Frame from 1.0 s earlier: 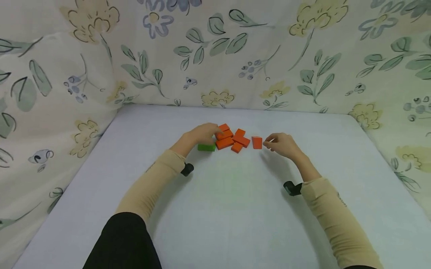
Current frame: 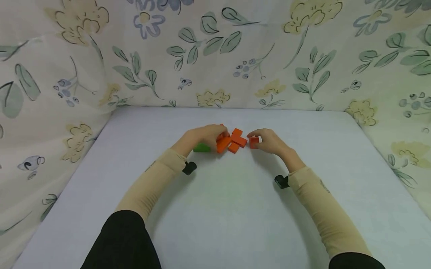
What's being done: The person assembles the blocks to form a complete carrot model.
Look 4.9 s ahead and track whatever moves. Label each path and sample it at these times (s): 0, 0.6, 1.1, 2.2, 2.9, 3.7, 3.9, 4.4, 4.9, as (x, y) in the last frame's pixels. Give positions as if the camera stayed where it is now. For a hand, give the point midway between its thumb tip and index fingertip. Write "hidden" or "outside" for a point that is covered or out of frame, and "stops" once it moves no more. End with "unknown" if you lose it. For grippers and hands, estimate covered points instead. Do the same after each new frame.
orange rectangular block: (223, 144) (221, 167) (216, 171) (216, 176) stops
orange rectangular block: (239, 140) (237, 140) (236, 140) (242, 144) (232, 173) (226, 176) stops
left hand: (222, 145) (219, 169) (215, 172) (215, 175) (214, 171) stops
right hand: (251, 142) (238, 141) (238, 139) (241, 144) (231, 174) (226, 180) (227, 174) (233, 179) (232, 176)

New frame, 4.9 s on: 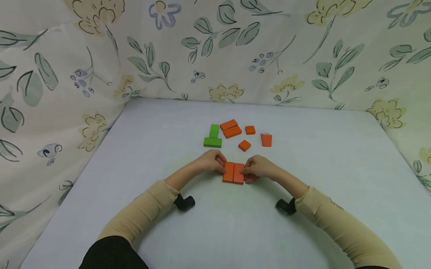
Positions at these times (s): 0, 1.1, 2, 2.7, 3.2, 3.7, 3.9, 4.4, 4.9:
orange rectangular block: (232, 132) (230, 133) (234, 133) (252, 167) (249, 173) stops
right hand: (243, 174) (236, 131) (235, 134) (251, 168) (247, 174) (255, 174) stops

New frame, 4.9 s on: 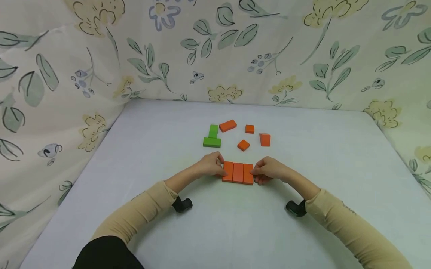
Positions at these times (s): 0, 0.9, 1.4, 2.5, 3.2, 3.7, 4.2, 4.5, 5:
orange square block: (243, 145) (243, 145) (243, 145) (233, 191) (232, 187) stops
right hand: (253, 176) (250, 146) (245, 146) (235, 193) (234, 192) (234, 190) (250, 146) (257, 126) (245, 133)

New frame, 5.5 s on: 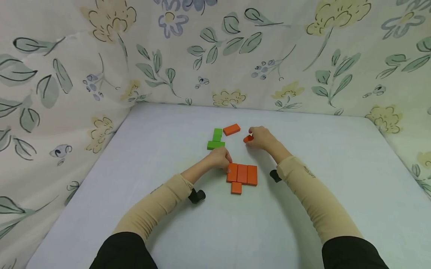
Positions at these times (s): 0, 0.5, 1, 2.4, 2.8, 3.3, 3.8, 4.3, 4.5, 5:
orange square block: (249, 139) (251, 148) (253, 175) (247, 189) stops
orange rectangular block: (232, 129) (232, 129) (232, 129) (232, 129) (232, 129) (231, 130) (233, 133) (244, 133) (242, 143) (244, 201)
right hand: (249, 139) (250, 149) (252, 177) (248, 193) (243, 160) (237, 129) (238, 132) (248, 134) (247, 147) (248, 204)

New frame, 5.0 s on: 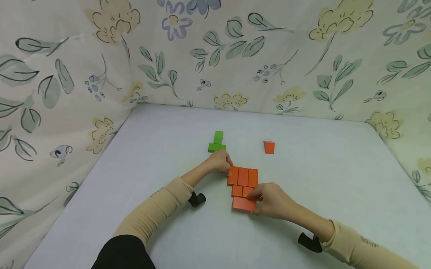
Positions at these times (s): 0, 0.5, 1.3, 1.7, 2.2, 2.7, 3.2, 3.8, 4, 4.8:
orange triangular block: (269, 147) (269, 147) (269, 147) (269, 147) (269, 147) (271, 148) (266, 151) (258, 185) (250, 207) (241, 218)
right hand: (249, 208) (248, 210) (248, 206) (248, 206) (269, 139) (268, 142) (267, 144) (264, 183) (258, 203) (252, 219)

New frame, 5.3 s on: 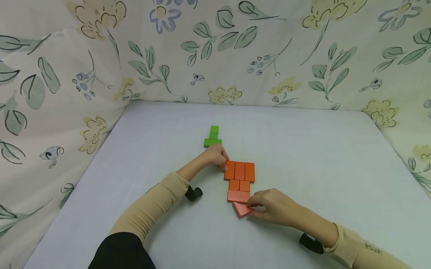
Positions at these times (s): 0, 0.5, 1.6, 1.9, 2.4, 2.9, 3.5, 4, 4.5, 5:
green rectangular block: (213, 143) (213, 143) (213, 143) (213, 143) (213, 143) (214, 143) (234, 146) (240, 155) stops
right hand: (248, 214) (245, 209) (245, 207) (247, 202) (227, 141) (220, 145) (239, 147) (246, 155) stops

